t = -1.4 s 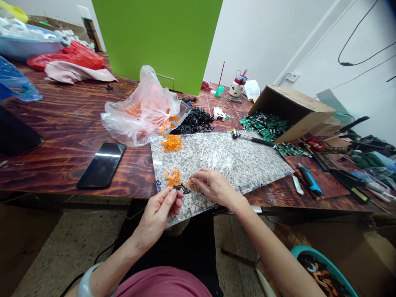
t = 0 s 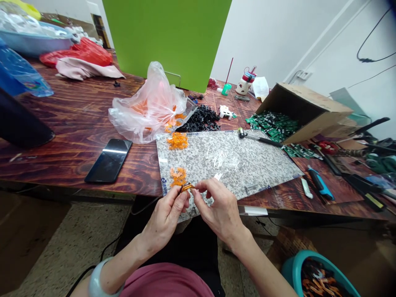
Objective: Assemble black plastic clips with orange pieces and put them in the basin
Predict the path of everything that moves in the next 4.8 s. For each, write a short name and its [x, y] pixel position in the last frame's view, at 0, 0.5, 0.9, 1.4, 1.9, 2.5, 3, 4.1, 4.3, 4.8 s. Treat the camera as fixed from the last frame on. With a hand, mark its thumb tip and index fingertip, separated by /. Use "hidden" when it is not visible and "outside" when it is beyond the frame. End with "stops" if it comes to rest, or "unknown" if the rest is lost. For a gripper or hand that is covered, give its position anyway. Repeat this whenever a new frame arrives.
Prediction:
black plastic clip: [185, 186] [185, 187] [187, 189] [190, 199] [193, 202] [195, 206] [203, 211] hidden hidden hidden
orange plastic piece: [187, 188] [188, 189] [190, 192] [191, 201] [193, 205] [196, 209] [203, 214] hidden hidden hidden
left hand: [185, 194]/[189, 203] [186, 195]/[188, 205] [185, 197]/[188, 207] [187, 205]/[191, 214] [189, 210]/[187, 223] [190, 212]/[187, 225] [193, 214]/[203, 212] [195, 209]/[205, 207] [193, 206]/[203, 204] [191, 207]/[200, 206]
right hand: [196, 192]/[195, 192] [196, 193]/[196, 194] [195, 196]/[194, 188] [195, 202]/[194, 201] [199, 206]/[199, 207] [200, 213]/[200, 211] [204, 218]/[202, 211] [247, 173]/[244, 170] [212, 143]/[211, 143] [186, 133]/[192, 118]

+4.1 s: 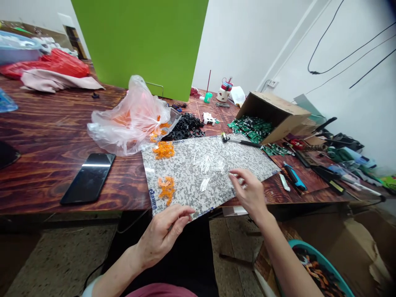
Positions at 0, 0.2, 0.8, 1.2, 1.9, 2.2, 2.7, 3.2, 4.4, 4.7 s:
handful of black plastic clips: hidden hidden hidden hidden [189, 122] [224, 137] [240, 162] stops
black plastic clip: hidden hidden hidden hidden hidden hidden hidden hidden [185, 161] [186, 181]
left hand: [185, 218]/[195, 214] [183, 215]/[193, 211] [181, 216]/[190, 214] [181, 216]/[190, 215] [181, 215]/[190, 213] [183, 215]/[192, 214] [184, 217]/[192, 214] [185, 215]/[193, 213] [176, 194]/[187, 200] [173, 185]/[179, 188]
right hand: [232, 176]/[229, 173] [198, 151]/[197, 150] [173, 142]/[178, 127] [179, 135]/[179, 131] [189, 129]/[190, 124] [223, 145]/[224, 141] [236, 163]/[235, 157] [230, 151]/[226, 148] [195, 160]/[190, 158] [196, 176]/[190, 180]

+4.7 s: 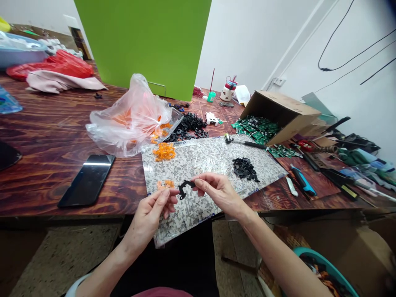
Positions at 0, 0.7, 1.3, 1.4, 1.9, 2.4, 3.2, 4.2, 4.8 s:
black plastic clip: [185, 186] [194, 214] [189, 200] [188, 198] [186, 198] [187, 198] [187, 201] [185, 211] [181, 206]
left hand: [171, 191]/[179, 193] [196, 212]/[191, 227] [187, 202]/[194, 203] [186, 201]/[194, 201] [184, 202]/[194, 210] [185, 202]/[195, 209] [186, 207]/[189, 218] [182, 213]/[185, 224] [183, 210]/[182, 225]
right hand: [196, 181]/[190, 185] [207, 187]/[203, 188] [231, 178]/[231, 181] [224, 183]/[223, 186] [192, 209]/[189, 212] [191, 210]/[190, 215] [191, 209]/[195, 212] [188, 225]/[199, 216] [185, 216]/[188, 210]

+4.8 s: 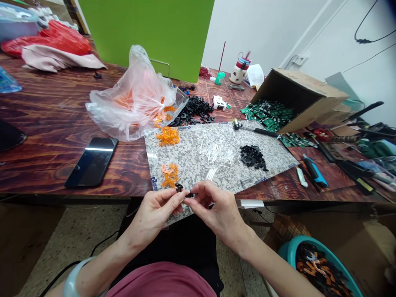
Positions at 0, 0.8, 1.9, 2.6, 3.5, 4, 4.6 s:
black plastic clip: [184, 191] [186, 201] [188, 195] [189, 181] [188, 178] [188, 179] [189, 181]
left hand: [186, 195]/[185, 210] [184, 205]/[182, 223] [193, 199]/[187, 218] [192, 184]/[199, 192] [191, 180]/[200, 189] [191, 182]/[199, 194] [192, 185]/[197, 198]
right hand: [188, 201]/[192, 195] [190, 211]/[192, 211] [196, 200]/[192, 200] [194, 187]/[195, 175] [194, 190]/[190, 192] [192, 192]/[190, 197] [193, 194]/[190, 202]

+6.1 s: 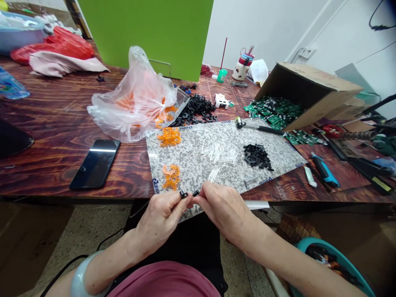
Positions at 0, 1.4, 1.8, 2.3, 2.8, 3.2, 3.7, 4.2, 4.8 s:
black plastic clip: [190, 195] [188, 200] [187, 198] [190, 181] [190, 202] [190, 191] [186, 191] [188, 186] [187, 185]
left hand: [190, 199]/[189, 214] [190, 203]/[187, 221] [189, 200]/[187, 216] [189, 192]/[198, 195] [190, 208]/[190, 228] [191, 196]/[192, 212] [189, 196]/[191, 212] [185, 190]/[190, 201] [185, 189]/[189, 199]
right hand: [196, 198]/[203, 202] [196, 208]/[193, 203] [194, 205]/[195, 206] [195, 197]/[195, 199] [195, 199]/[193, 207] [195, 192]/[192, 193] [190, 183]/[187, 191] [176, 170]/[169, 169] [198, 166]/[189, 168]

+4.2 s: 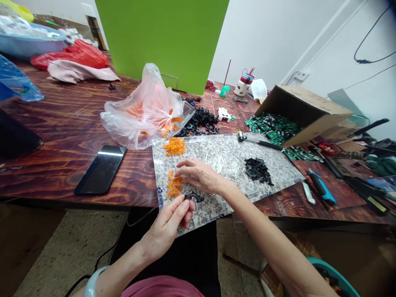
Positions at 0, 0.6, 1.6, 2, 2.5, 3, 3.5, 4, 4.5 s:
black plastic clip: [194, 197] [194, 196] [192, 195] [194, 195] [192, 196] [192, 197] [192, 201] [194, 202] [196, 207]
orange plastic piece: hidden [198, 183] [204, 189] [194, 198] [193, 200] [195, 199] [195, 202] [196, 204] [197, 210]
left hand: [192, 201]/[195, 212] [192, 200]/[194, 210] [192, 202]/[193, 212] [193, 204]/[196, 219] [189, 203]/[195, 218] [192, 207]/[198, 216] [193, 209]/[198, 220] [194, 210]/[196, 223] [194, 215]/[195, 226]
right hand: [181, 179]/[175, 178] [204, 177]/[195, 178] [209, 186]/[209, 186] [202, 199]/[200, 196] [201, 198]/[198, 197] [202, 201]/[200, 202] [203, 205]/[201, 206] [204, 208]/[203, 208] [202, 210]/[200, 208]

